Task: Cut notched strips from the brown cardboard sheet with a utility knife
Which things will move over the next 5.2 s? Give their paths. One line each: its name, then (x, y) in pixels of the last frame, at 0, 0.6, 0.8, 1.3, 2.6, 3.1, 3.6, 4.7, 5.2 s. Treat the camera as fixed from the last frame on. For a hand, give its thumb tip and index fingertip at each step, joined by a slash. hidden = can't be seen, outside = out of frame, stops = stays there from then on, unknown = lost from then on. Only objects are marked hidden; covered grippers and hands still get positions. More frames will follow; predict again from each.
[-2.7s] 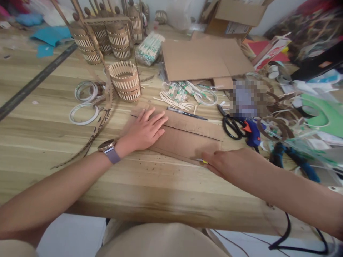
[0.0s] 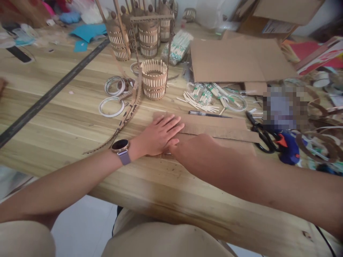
brown cardboard sheet: (199, 133) (199, 139) (200, 140) (198, 143) (197, 139) (198, 143) (197, 142) (200, 134) (204, 134)
yellow and black utility knife: (179, 155) (182, 156) (187, 157) (225, 160) (181, 156) (230, 163) hidden hidden hidden
right hand: (195, 156)/(181, 156) (204, 154)/(192, 158) (209, 154)/(196, 158) (226, 158)/(218, 159) (202, 153)/(192, 158) (232, 162)/(223, 158) unknown

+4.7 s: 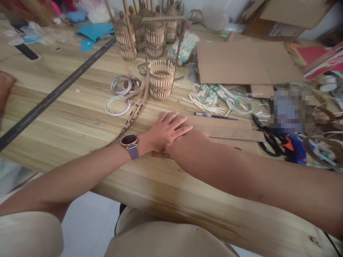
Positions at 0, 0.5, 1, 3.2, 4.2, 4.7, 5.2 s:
brown cardboard sheet: (206, 136) (210, 136) (202, 143) (202, 138) (205, 141) (203, 143) (205, 146)
yellow and black utility knife: hidden hidden (207, 156) (190, 153) (168, 153) (216, 158) (266, 164)
left hand: (180, 143)/(190, 127) (181, 141)/(191, 128) (184, 140)/(192, 128) (184, 138)/(192, 127) (183, 136)/(193, 128) stops

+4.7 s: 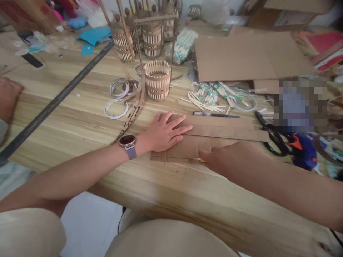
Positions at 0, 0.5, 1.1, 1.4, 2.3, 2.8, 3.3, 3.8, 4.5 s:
brown cardboard sheet: (203, 143) (204, 146) (203, 144) (204, 144) (208, 149) (227, 153) (216, 147) (236, 179) (230, 124)
yellow and black utility knife: (213, 160) (267, 165) (233, 130) (246, 134) (246, 134) (246, 134) (246, 134) (246, 134) hidden
left hand: (182, 138)/(190, 127) (180, 136)/(188, 125) (180, 133)/(181, 122) (162, 154)/(159, 141) (155, 163)/(160, 159) (161, 131)/(166, 128) (155, 124)/(177, 112) (188, 174)/(187, 163) (189, 117)/(183, 116)

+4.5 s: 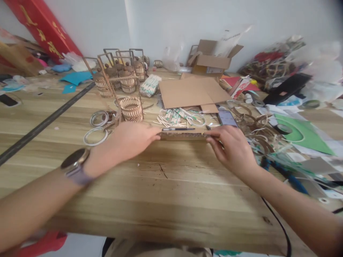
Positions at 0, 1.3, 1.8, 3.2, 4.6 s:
brown cardboard sheet: (182, 137) (173, 163) (173, 162) (164, 159) (164, 161)
yellow and black utility knife: hidden (227, 175) (233, 188) (245, 202) (235, 195)
left hand: (155, 135)/(152, 135) (157, 191)/(169, 149) (157, 190)/(170, 149) (148, 183)/(163, 149) (175, 184)/(189, 171)
right hand: (208, 138)/(204, 137) (231, 182)/(220, 175) (234, 190)/(232, 198) (246, 212)/(234, 191) (234, 198)/(227, 183)

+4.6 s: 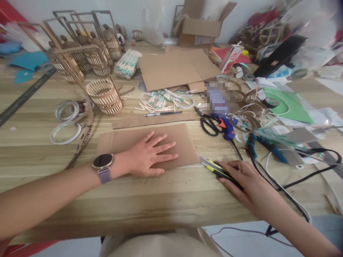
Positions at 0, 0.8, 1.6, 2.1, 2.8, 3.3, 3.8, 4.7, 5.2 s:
yellow and black utility knife: (222, 173) (219, 163) (216, 168) (216, 156) (217, 158) (208, 159) (205, 165) (199, 164) (196, 174)
left hand: (163, 171)/(177, 157) (169, 164)/(177, 147) (165, 156)/(175, 145) (157, 154)/(166, 140) stops
right hand: (221, 177)/(215, 163) (215, 165)/(212, 154) (214, 172)/(211, 160) (214, 160)/(211, 149) (213, 160)/(210, 150) (205, 164)/(202, 152) (202, 167)/(198, 155) (199, 169)/(193, 157) (195, 176)/(190, 162)

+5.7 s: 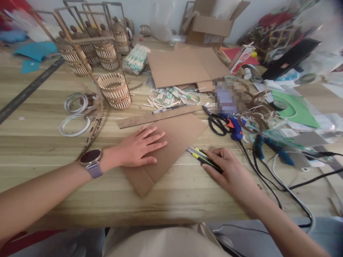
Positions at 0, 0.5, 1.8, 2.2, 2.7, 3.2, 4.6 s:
brown cardboard sheet: (163, 150) (163, 149) (162, 148) (164, 142) stops
yellow and black utility knife: (206, 161) (205, 161) (192, 170) (193, 159) (193, 160) (187, 172) (174, 186)
left hand: (158, 160)/(167, 142) (158, 160)/(167, 142) (159, 155)/(167, 139) (159, 147)/(164, 133) stops
right hand: (205, 162)/(199, 151) (204, 165)/(197, 153) (194, 175)/(188, 161) (194, 163)/(187, 150) (194, 165)/(188, 153) (191, 175)/(183, 163) (180, 192)/(171, 178)

